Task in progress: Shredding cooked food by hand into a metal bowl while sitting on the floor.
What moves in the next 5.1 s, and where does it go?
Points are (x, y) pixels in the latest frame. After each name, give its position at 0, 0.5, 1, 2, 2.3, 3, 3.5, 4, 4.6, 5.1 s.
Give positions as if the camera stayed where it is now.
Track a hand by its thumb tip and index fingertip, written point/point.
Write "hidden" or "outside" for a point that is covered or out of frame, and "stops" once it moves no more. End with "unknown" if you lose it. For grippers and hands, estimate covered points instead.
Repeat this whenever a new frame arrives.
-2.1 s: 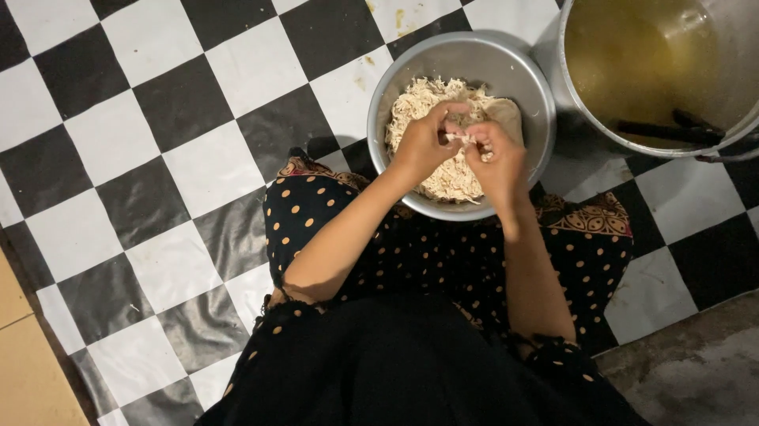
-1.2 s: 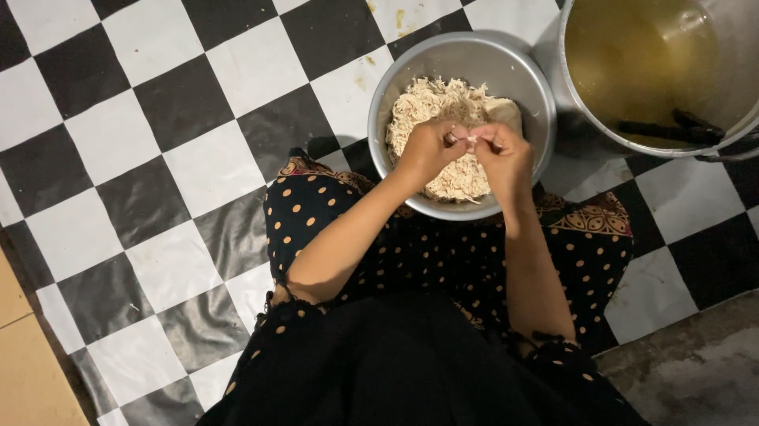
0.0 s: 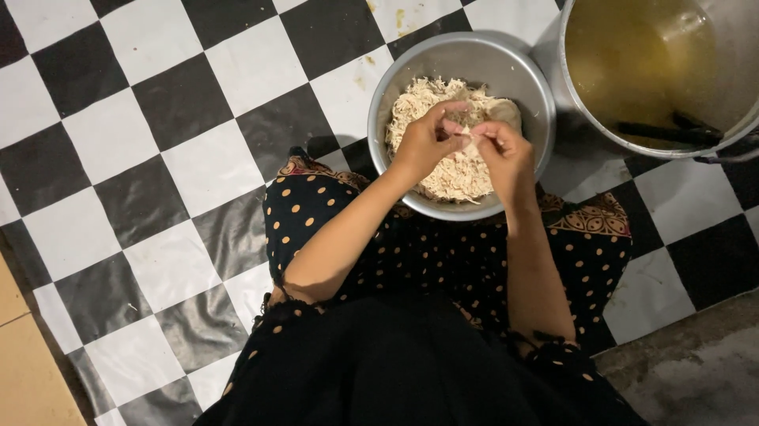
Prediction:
large chunk of cooked chicken: (505, 114) (505, 114) (505, 114) (505, 114) (504, 128) (504, 108) (404, 72) (403, 71) (454, 161) (454, 161)
small piece of cooked chicken: hidden hidden hidden hidden hidden hidden hidden hidden (477, 108) (461, 97)
left hand: (468, 141)/(465, 106) (464, 147)/(476, 111) (460, 131)/(463, 103) (459, 114)/(456, 116) (454, 133)/(456, 128) (476, 128)/(475, 80) (423, 86)/(403, 51) (420, 84)/(402, 53) (470, 121)/(471, 109) (449, 108)/(448, 109)
right hand: (478, 142)/(471, 133) (476, 141)/(476, 130) (485, 143)/(480, 134) (471, 137)/(477, 121) (479, 97)/(483, 89) (502, 111)/(515, 86) (518, 128)/(520, 111) (478, 115)/(471, 109) (483, 121)/(480, 112) (475, 107)/(471, 95)

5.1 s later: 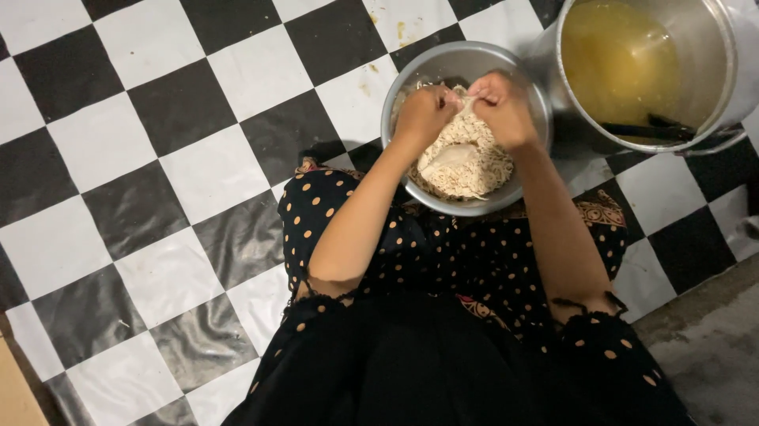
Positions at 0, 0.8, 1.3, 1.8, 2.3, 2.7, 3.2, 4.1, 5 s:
large chunk of cooked chicken: (454, 157) (454, 157) (463, 151) (456, 114) (469, 121) (464, 110) (427, 95) stops
small piece of cooked chicken: hidden hidden hidden hidden hidden (508, 128) (485, 118) stops
left hand: (455, 107)/(452, 109) (454, 114)/(455, 105) (461, 164)/(459, 147) (452, 130)/(446, 109) (460, 126)/(466, 106) (486, 134)/(487, 112) (479, 130)/(479, 121) (484, 129)/(486, 104) (483, 126)/(484, 105)
right hand: (477, 107)/(474, 96) (480, 102)/(480, 90) (498, 126)/(498, 126) (512, 134)/(507, 136) (498, 117)/(503, 104) (508, 126)/(517, 118) (487, 132)/(492, 124) (489, 132)/(493, 122) (499, 127)/(496, 120)

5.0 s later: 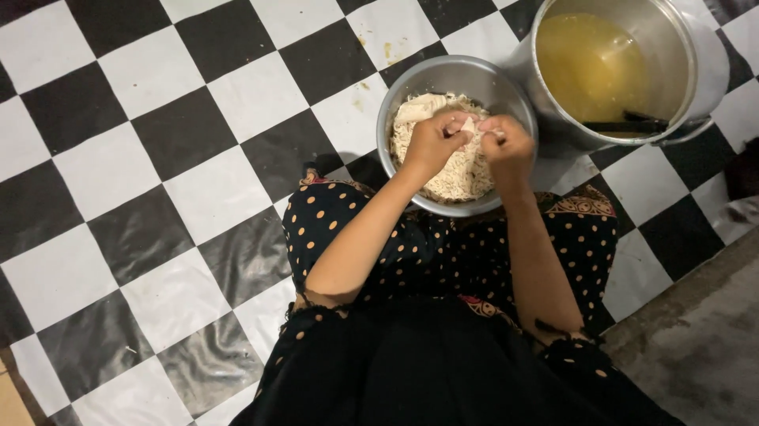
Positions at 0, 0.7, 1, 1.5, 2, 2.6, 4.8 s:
large chunk of cooked chicken: (416, 110) (416, 110) (416, 110) (416, 110) (416, 110) (416, 110) (435, 96)
left hand: (469, 135)/(468, 117) (473, 141)/(475, 120) (473, 138)/(473, 120) (472, 140)/(470, 120) (472, 140)/(474, 119) (473, 135)/(476, 119) (440, 110)/(435, 86)
right hand: (484, 135)/(480, 129) (482, 137)/(479, 131) (474, 138)/(481, 132) (477, 140)/(476, 133) (485, 137)/(481, 130) (477, 143)/(482, 132) (685, 221)/(737, 227)

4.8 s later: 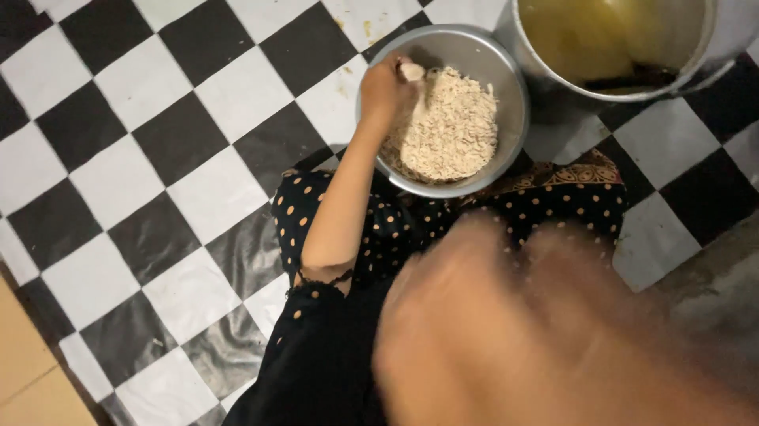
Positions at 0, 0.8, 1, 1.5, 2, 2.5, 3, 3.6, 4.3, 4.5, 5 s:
large chunk of cooked chicken: (410, 75) (436, 129) (443, 126) (445, 121) (481, 127) (435, 168) stops
strip of cooked chicken: hidden hidden hidden hidden (427, 95) (446, 118) stops
left hand: (415, 90)/(408, 64) (427, 112)/(431, 111) (424, 106)/(436, 106) (440, 121)/(432, 103) (424, 109)/(423, 100) (440, 131)/(439, 116) (438, 133)/(437, 121) (440, 132)/(439, 114) stops
right hand: (327, 308)/(493, 287) (425, 157)/(429, 92) (428, 154)/(440, 93) (452, 134)/(461, 101) (483, 128)/(491, 110) (454, 129)/(456, 103) (455, 126)/(461, 117) (469, 122)/(461, 115) (446, 134)/(453, 120) (467, 124)/(460, 115) (461, 128)/(456, 123)

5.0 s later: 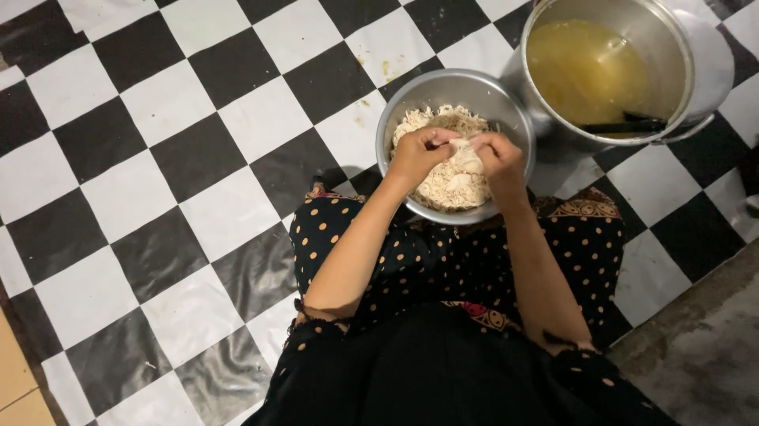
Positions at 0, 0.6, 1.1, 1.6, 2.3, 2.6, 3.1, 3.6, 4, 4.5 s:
left hand: (453, 152)/(455, 136) (456, 154)/(454, 142) (453, 155)/(455, 144) (452, 156)/(452, 143) (452, 149)/(453, 132) (455, 154)/(457, 135) (456, 151)/(457, 134) (456, 151)/(457, 132) (455, 153)/(456, 133) (458, 151)/(456, 121)

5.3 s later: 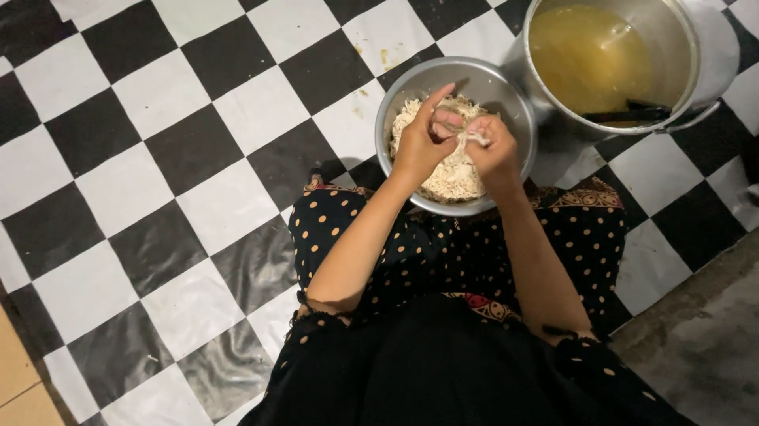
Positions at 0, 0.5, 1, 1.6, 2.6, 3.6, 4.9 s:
large chunk of cooked chicken: (460, 173) (460, 173) (460, 173) (460, 173) (460, 173) (460, 173) (470, 161)
left hand: (455, 141)/(450, 88) (447, 134)/(449, 87) (440, 153)/(434, 149) (447, 141)/(446, 141) (457, 140)/(452, 130) (451, 133)/(444, 104) (453, 178)/(457, 160)
right hand: (467, 145)/(466, 130) (472, 141)/(470, 129) (473, 135)/(463, 121) (458, 133)/(455, 118) (473, 133)/(467, 111) (459, 139)/(458, 124) (482, 123)/(469, 115)

